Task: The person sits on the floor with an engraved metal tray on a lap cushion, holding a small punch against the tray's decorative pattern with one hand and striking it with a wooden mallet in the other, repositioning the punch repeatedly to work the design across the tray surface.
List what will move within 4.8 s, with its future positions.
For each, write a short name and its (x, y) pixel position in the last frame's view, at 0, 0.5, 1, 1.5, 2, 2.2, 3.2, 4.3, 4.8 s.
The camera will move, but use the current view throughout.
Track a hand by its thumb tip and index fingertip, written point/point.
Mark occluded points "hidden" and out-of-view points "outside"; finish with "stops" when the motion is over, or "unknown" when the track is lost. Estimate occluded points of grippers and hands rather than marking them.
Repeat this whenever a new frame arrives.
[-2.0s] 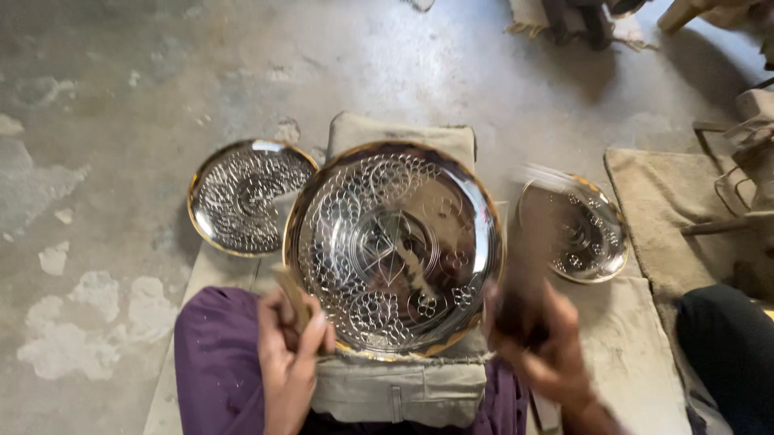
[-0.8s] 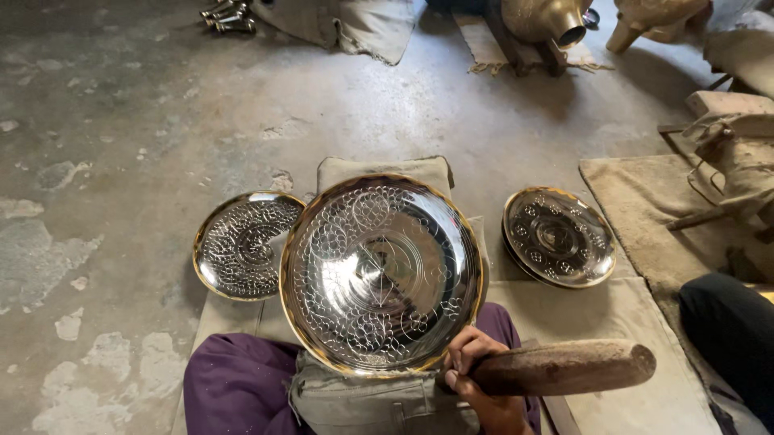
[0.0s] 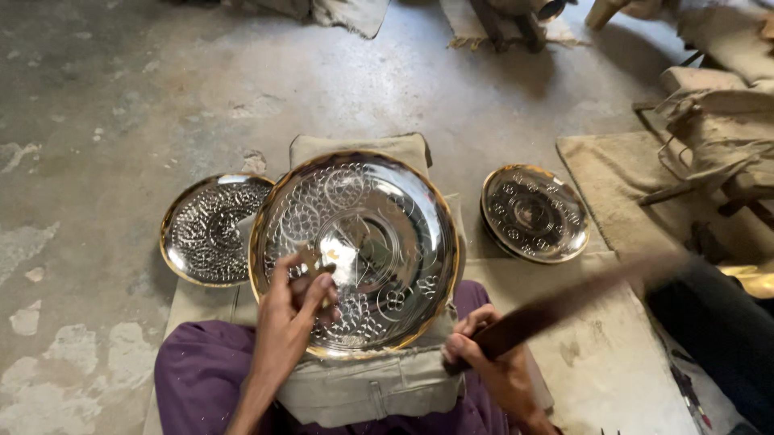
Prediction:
long wooden mallet: (566, 304) (491, 271) (487, 247) (475, 238) (489, 217) (485, 218) (492, 242) (516, 252) (460, 259)
small punch tool: (314, 268) (373, 244) (394, 249) (399, 252) (401, 253) (400, 255) (401, 259) (405, 262) (409, 267)
left hand: (320, 280)/(314, 261) (380, 267)/(373, 225) (390, 275)/(394, 239) (392, 277)/(397, 245) (394, 277)/(399, 245) (392, 279)/(397, 247) (392, 284)/(397, 251) (393, 287)/(407, 255) (394, 296)/(413, 261)
right hand: (457, 343)/(466, 335) (494, 332)/(507, 282) (503, 290)/(514, 241) (520, 263)/(501, 214) (515, 263)/(505, 207) (515, 266)/(498, 214) (518, 282)/(494, 229) (501, 330)/(508, 325) (502, 300)/(510, 282)

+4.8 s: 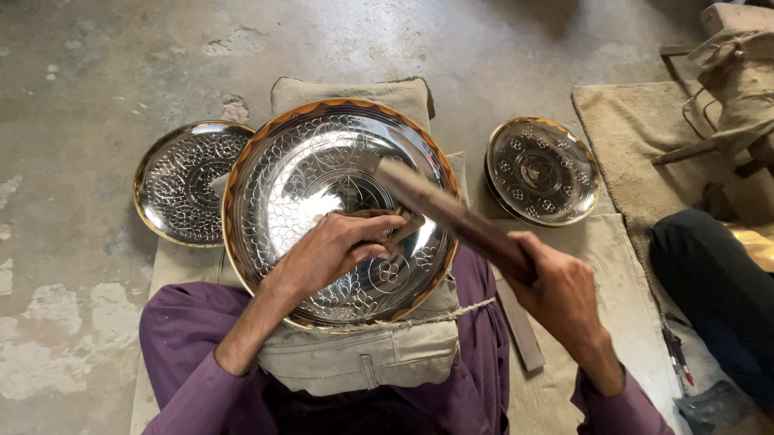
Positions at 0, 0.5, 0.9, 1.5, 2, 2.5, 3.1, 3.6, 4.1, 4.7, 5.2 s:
long wooden mallet: (460, 221) (460, 181) (455, 195) (449, 201) (518, 186) (513, 220) (504, 251) (530, 313) (503, 323) (524, 249) (529, 280)
small punch tool: (405, 231) (391, 221) (391, 222) (371, 225) (410, 230) (416, 234) (427, 250) (433, 276) (433, 296) (422, 254) (425, 265)
left hand: (389, 261)/(410, 224) (381, 244)/(386, 208) (384, 243)/(390, 217) (376, 246)/(368, 215) (393, 258)/(404, 219) (401, 259)/(415, 219) (397, 270)/(423, 246) (399, 267)/(436, 262) (398, 276)/(434, 279) (393, 271)/(427, 246) (391, 269)/(427, 251)
right hand: (501, 265)/(511, 246) (490, 241)/(508, 192) (513, 230)/(486, 178) (502, 220)/(478, 173) (511, 260)/(522, 227) (511, 272)/(515, 237) (509, 293)/(519, 270) (494, 303)/(512, 296) (485, 291)/(510, 291) (490, 287)/(506, 270) (498, 293)/(511, 277)

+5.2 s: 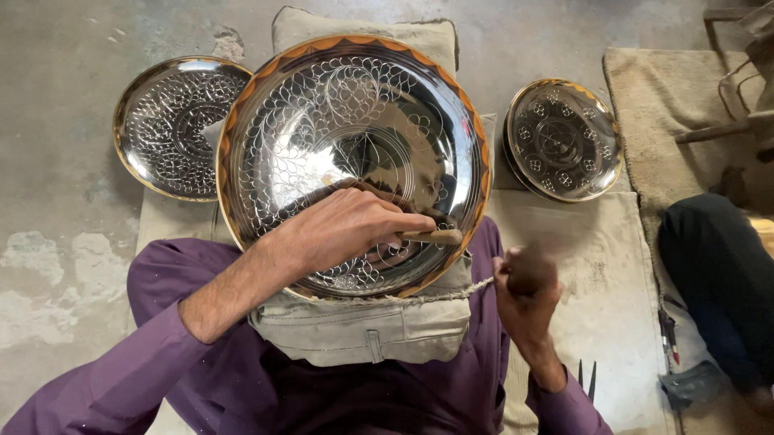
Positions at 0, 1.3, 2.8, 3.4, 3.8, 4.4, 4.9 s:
long wooden mallet: (535, 256) (389, 130) (528, 176) (477, 202) (541, 224) (528, 276) (553, 229)
small punch tool: (433, 237) (349, 196) (420, 203) (420, 211) (429, 224) (432, 250) (424, 227)
left hand: (396, 238)/(436, 222) (363, 221)/(353, 189) (400, 228)/(415, 188) (397, 238)/(418, 198) (399, 245)/(427, 215) (396, 244)/(428, 239) (392, 244)/(417, 210)
right hand: (501, 267)/(516, 252) (465, 156)/(427, 104) (527, 236)/(535, 189) (516, 248)/(522, 214) (504, 263)/(522, 240) (496, 279)/(512, 269) (504, 261)/(518, 236)

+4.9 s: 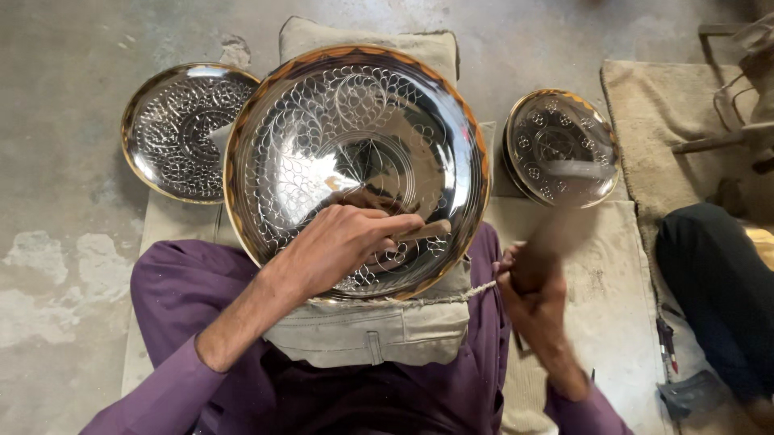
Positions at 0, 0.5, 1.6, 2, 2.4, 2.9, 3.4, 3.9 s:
long wooden mallet: (551, 236) (513, 129) (495, 189) (486, 187) (493, 187) (540, 180) (549, 160) (533, 220)
small punch tool: (424, 232) (380, 204) (375, 203) (406, 203) (413, 206) (413, 208) (415, 213) (421, 226)
left hand: (393, 248)/(418, 215) (375, 232)/(377, 194) (375, 229)/(372, 194) (391, 231)/(401, 192) (392, 231)/(405, 194) (389, 235)/(403, 199) (393, 238)/(408, 201) (399, 249)/(421, 209)
right hand: (504, 267)/(517, 242) (512, 214)/(530, 150) (531, 209)/(501, 160) (533, 235)/(528, 179) (534, 233)/(537, 187) (531, 233)/(535, 184) (521, 236)/(534, 195) (511, 255)/(521, 227)

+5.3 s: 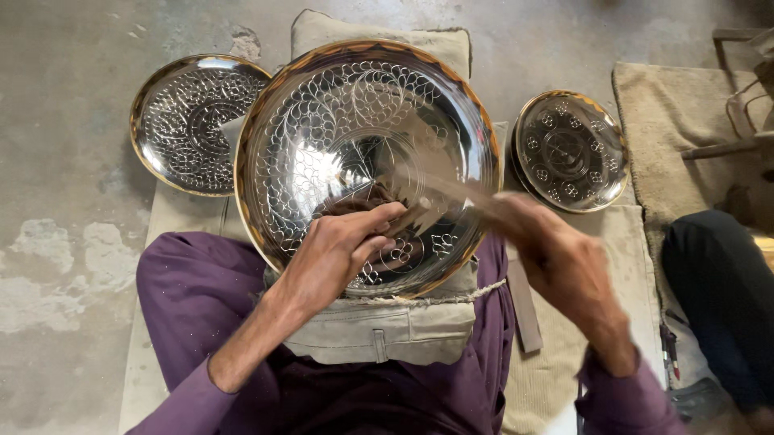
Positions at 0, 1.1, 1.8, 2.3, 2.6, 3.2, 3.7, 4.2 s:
long wooden mallet: (484, 203) (448, 174) (481, 178) (486, 201) (486, 172) (478, 177) (512, 183) (549, 210)
small punch tool: (408, 217) (341, 218) (402, 203) (401, 211) (401, 204) (404, 213) (409, 215) (418, 228)
left hand: (385, 238)/(398, 204) (365, 239)/(346, 219) (392, 235)/(396, 195) (389, 233)/(397, 194) (389, 235)/(399, 196) (386, 239)/(399, 202) (390, 241)/(404, 206) (395, 256)/(416, 219)
right hand: (523, 238)/(532, 193) (471, 173)/(422, 134) (523, 215)/(522, 164) (532, 228)/(522, 175) (523, 218)/(519, 167) (534, 225)/(525, 178) (525, 236)/(531, 192) (515, 261)/(524, 228)

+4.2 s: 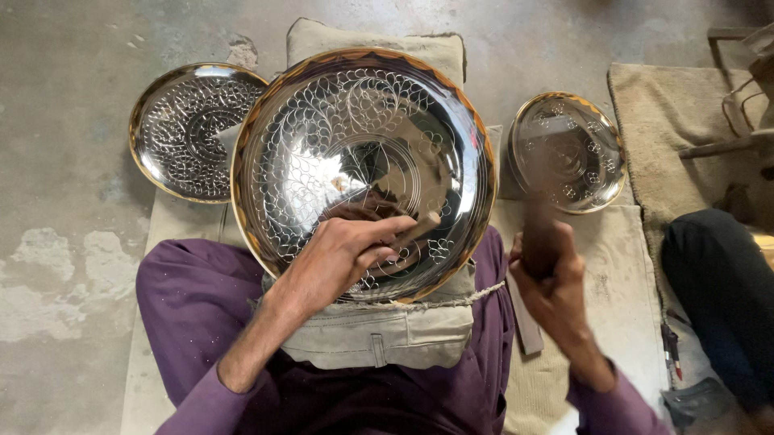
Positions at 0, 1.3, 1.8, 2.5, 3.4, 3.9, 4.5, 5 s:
long wooden mallet: (547, 211) (543, 249) (495, 181) (473, 155) (484, 177) (489, 171) (462, 156) (482, 173)
small punch tool: (416, 231) (393, 216) (397, 220) (381, 214) (358, 219) (368, 218) stops
left hand: (393, 259)/(414, 222) (386, 248)/(392, 207) (387, 246)/(395, 209) (378, 245)/(379, 209) (372, 242)/(362, 214) (377, 247)/(368, 207) stops
right hand: (513, 262)/(522, 229) (506, 300)/(511, 283) (533, 229)/(535, 177) (514, 197)/(494, 142) (516, 182)/(470, 150) (525, 188)/(481, 142) (505, 190)/(476, 138) (502, 188)/(480, 148)

